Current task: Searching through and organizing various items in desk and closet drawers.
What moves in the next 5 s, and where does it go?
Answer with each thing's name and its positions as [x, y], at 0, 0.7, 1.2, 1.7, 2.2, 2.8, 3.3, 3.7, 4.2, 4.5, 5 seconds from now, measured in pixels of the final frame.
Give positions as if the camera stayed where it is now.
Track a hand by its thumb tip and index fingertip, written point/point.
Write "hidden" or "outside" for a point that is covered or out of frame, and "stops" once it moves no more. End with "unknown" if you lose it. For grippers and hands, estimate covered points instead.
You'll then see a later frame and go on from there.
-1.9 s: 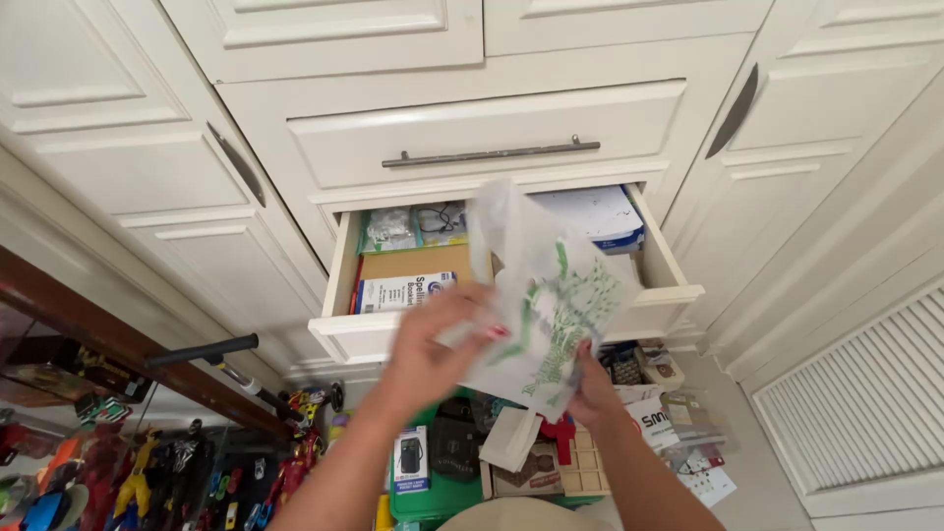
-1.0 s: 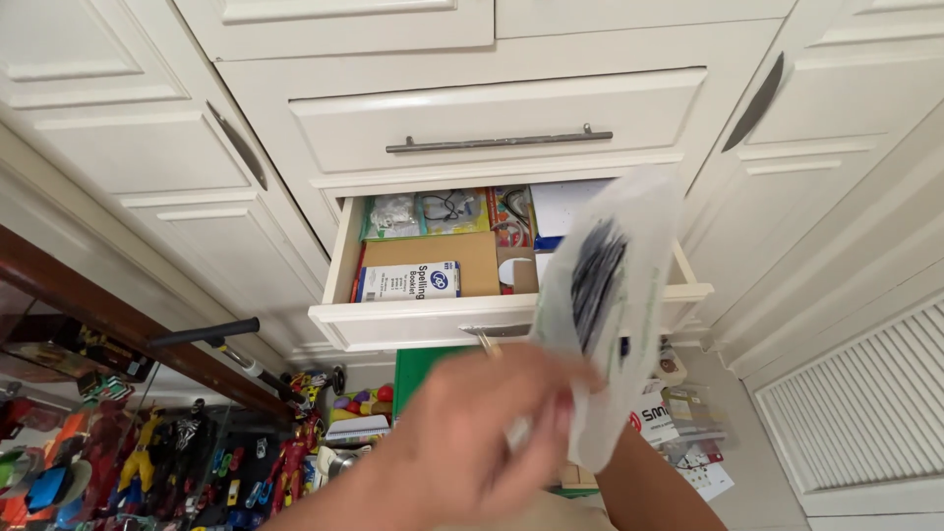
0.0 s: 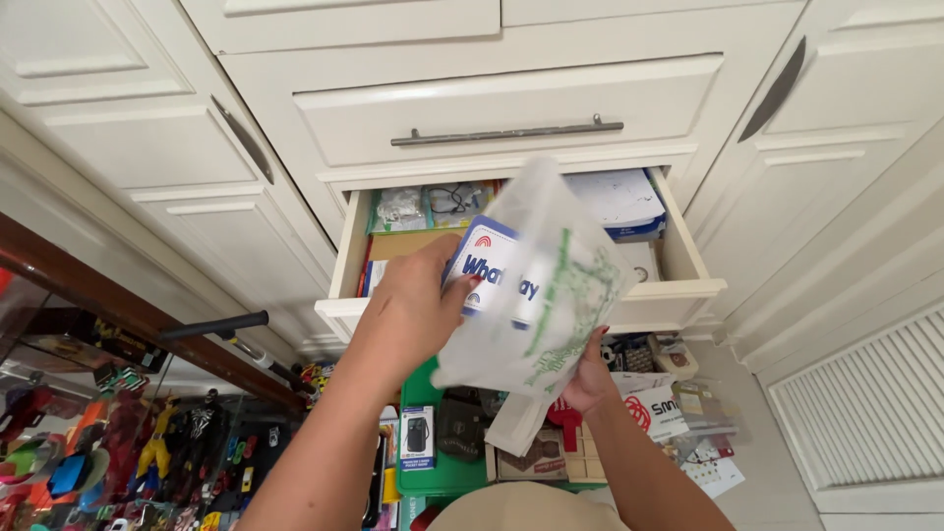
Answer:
translucent plastic bag with green print: [538, 288] [477, 346] [500, 314] [442, 311] [478, 374] [487, 383] [518, 379] [532, 334] [527, 337] [509, 330] [475, 348]
blue-bordered 'What day is it today' card: [516, 288] [497, 345] [522, 312] [452, 326] [482, 377] [499, 386] [538, 384] [544, 328] [536, 325] [522, 324] [478, 330]
left hand: [477, 283]/[466, 261] [425, 362]/[414, 344] [325, 331]/[319, 333] [358, 293]/[376, 287] [374, 317]/[398, 310] [354, 320]/[374, 322] [469, 351]/[483, 349] [483, 330]/[489, 327] [426, 342]/[426, 332] [365, 336]/[378, 330] [399, 333]/[399, 330]
right hand: [603, 325]/[554, 313] [546, 368]/[536, 357] [555, 350]/[543, 342] [554, 336]/[523, 327] [537, 396]/[526, 373] [553, 399]/[544, 375] [588, 384]/[576, 366] [634, 374]/[587, 370] [605, 357]/[602, 344] [591, 339]/[587, 319] [563, 355]/[554, 335]

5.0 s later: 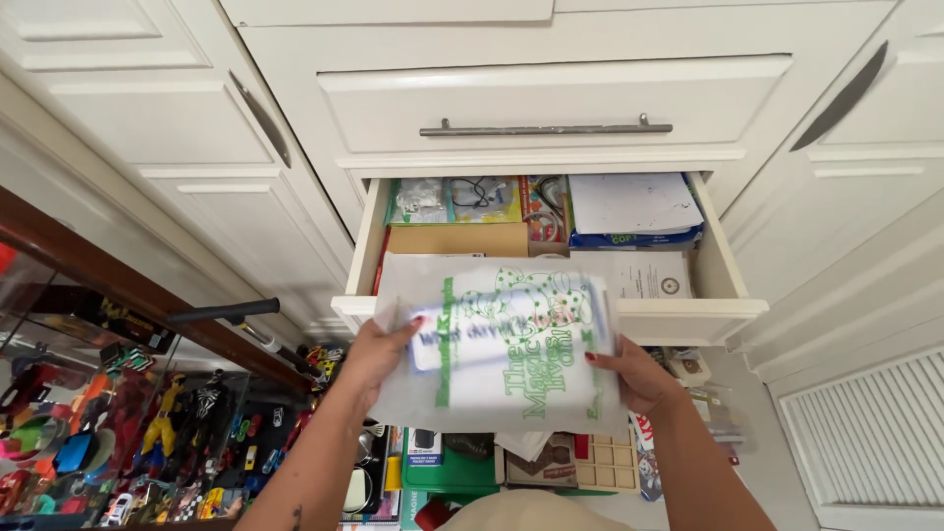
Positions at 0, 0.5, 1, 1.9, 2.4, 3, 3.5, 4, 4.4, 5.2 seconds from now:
translucent plastic bag with green print: [499, 344] [487, 357] [488, 352] [481, 268] [479, 232] [463, 215] stops
blue-bordered 'What day is it today' card: [501, 324] [501, 348] [499, 371] [492, 278] [491, 245] [475, 210] stops
left hand: [420, 322]/[419, 319] [417, 350]/[414, 332] [422, 351]/[422, 336] [362, 272]/[360, 270] [365, 272]/[365, 281] [376, 267]/[376, 278] [453, 236]/[448, 215] [429, 298]/[422, 280] [459, 483]/[465, 466] [466, 497]/[470, 469]
right hand: [589, 355]/[578, 333] [574, 371]/[568, 349] [581, 354]/[571, 344] [552, 272]/[559, 252] [529, 227]/[541, 215] [512, 202]/[536, 191] [459, 247]/[458, 212] [548, 336]/[556, 313] [554, 333]/[562, 314] [547, 326]/[556, 308]

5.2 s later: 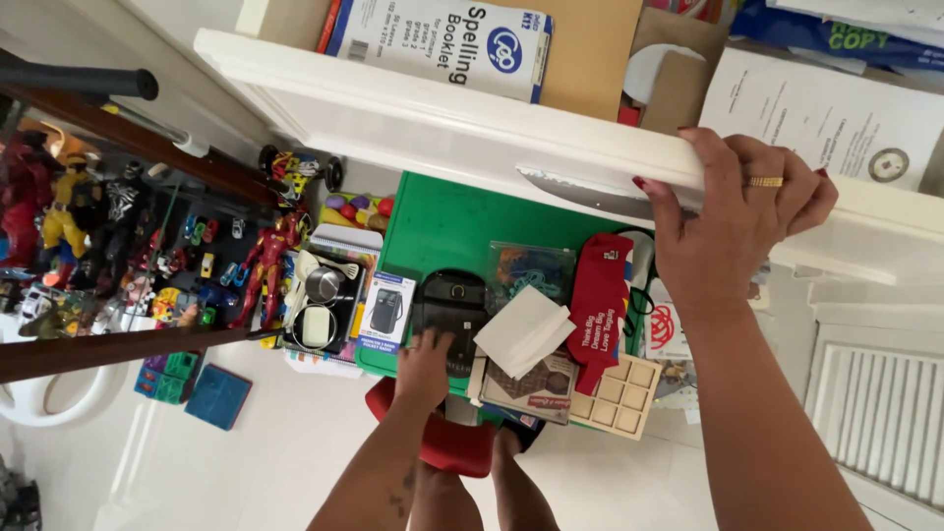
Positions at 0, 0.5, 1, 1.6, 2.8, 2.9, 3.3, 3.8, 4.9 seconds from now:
clear zip bag of teal and blue cords: [531, 271] [531, 271] [535, 253] [478, 295] outside hidden outside outside outside
white and blue spelling booklet: [440, 44] [440, 44] [440, 44] [440, 44] [482, 30] [459, 13] outside outside outside
left hand: [438, 363]/[449, 332] [428, 327]/[383, 291] [498, 266]/[485, 274] [421, 277]/[420, 256] outside outside [522, 71]/outside outside outside
right hand: [652, 185]/[688, 148] [648, 178]/[684, 147] [647, 173]/[686, 143] [663, 186]/[727, 139] [517, 72]/[555, 57] [514, 77]/[537, 83] [530, 64]/[564, 63] [530, 64]/[581, 19] [817, 21]/outside

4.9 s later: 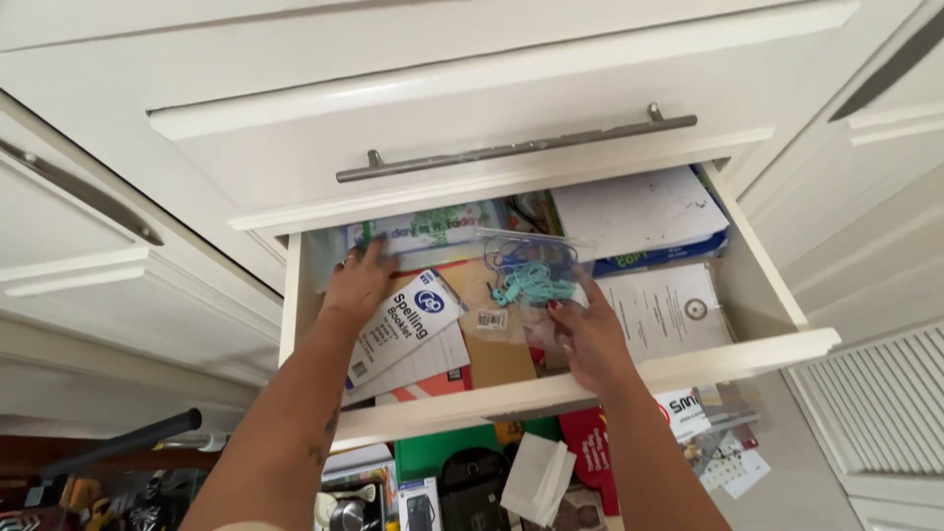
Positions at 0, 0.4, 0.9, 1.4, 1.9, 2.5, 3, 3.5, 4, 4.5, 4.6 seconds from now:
translucent plastic bag with green print: [413, 236] [416, 234] [432, 230] stops
blue-bordered 'What day is it today' card: [423, 229] [426, 223] [441, 221] [435, 227] stops
clear zip bag of teal and blue cords: [528, 283] [527, 287] [525, 289] [520, 290] [433, 261] [384, 241] stops
white and blue spelling booklet: [401, 327] [401, 327] [401, 327] [401, 327] [401, 327] [401, 327] [407, 313] [406, 339] [402, 364] stops
left hand: [379, 276]/[394, 259] [379, 276]/[383, 259] [392, 257]/[405, 225] [380, 281]/[391, 234] [402, 293]/[394, 268] [394, 271]/[359, 237] [412, 369]/[377, 290] [426, 365]/[414, 303] [437, 377]/[419, 320] outside/[559, 517] outside/[560, 515]
right hand: [558, 312]/[570, 273] [551, 311]/[567, 271] [552, 308]/[567, 271] [553, 307]/[564, 267] [475, 282]/[493, 244] [481, 282]/[487, 238] [444, 308]/[464, 280] [458, 329]/[472, 310] [642, 427]/[632, 421] [607, 478]/[621, 471] [600, 476]/[623, 471]

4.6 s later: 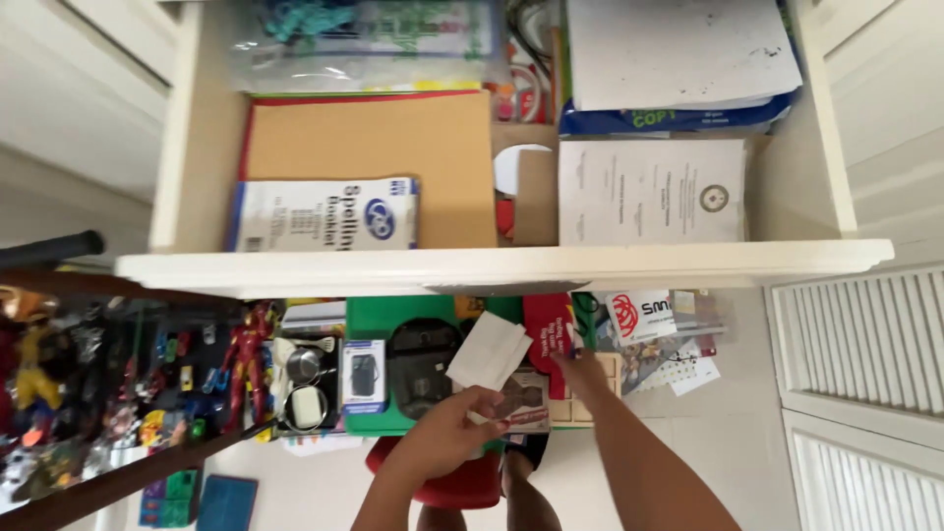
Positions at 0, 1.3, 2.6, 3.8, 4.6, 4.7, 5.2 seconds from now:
red pouch with white lettering: [550, 336] [550, 428] hidden hidden hidden hidden hidden
brown and beige game box: [516, 403] hidden [509, 394] [524, 419] outside hidden outside
left hand: [500, 426]/[502, 400] [511, 383]/[524, 382] [493, 411]/[458, 395] [486, 455]/[456, 374] unknown
right hand: [553, 351]/[577, 348] [553, 432]/[555, 391] [526, 403]/[544, 400] [571, 376]/[560, 410] [623, 358]/[536, 298] [706, 374]/[590, 313] [671, 264]/[595, 250]

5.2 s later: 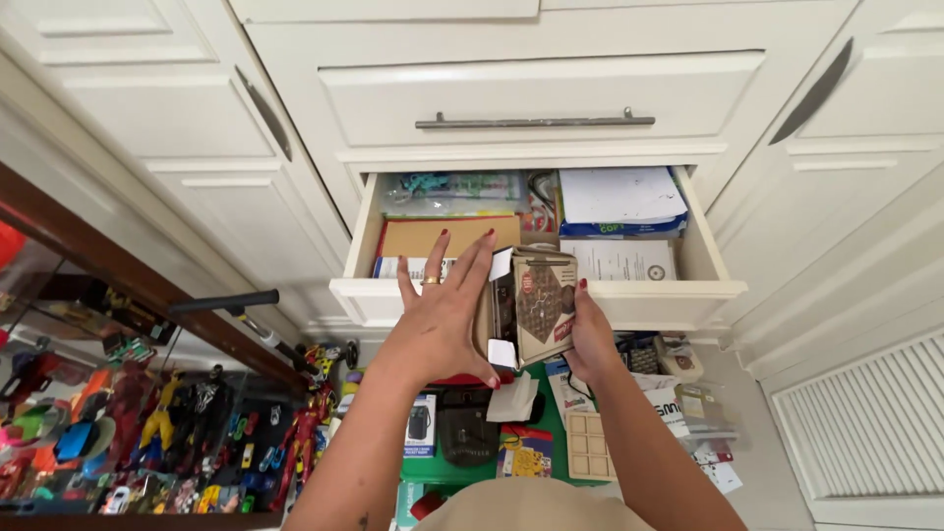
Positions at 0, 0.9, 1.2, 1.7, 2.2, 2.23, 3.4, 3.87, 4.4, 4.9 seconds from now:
brown and beige game box: [537, 305] [529, 292] [500, 301] [481, 322] [479, 316] [479, 316] [489, 325] [491, 328] [502, 314] [431, 254]
left hand: [491, 392]/[492, 236] [392, 246]/[392, 232] [458, 288]/[434, 241] [477, 312]/[462, 268] [474, 294]/[457, 255] [473, 292]/[456, 255] [487, 333]/[482, 276] [498, 356]/[471, 293] [483, 326]/[440, 292] [397, 266]/[400, 255]
right hand: [584, 286]/[552, 285] [551, 295]/[546, 287] [535, 303]/[532, 291] [477, 385]/[479, 267] [464, 373]/[484, 258] [465, 373]/[485, 258] [470, 372]/[507, 276] [477, 392]/[496, 277] [523, 330]/[533, 308] [536, 267]/[542, 251]

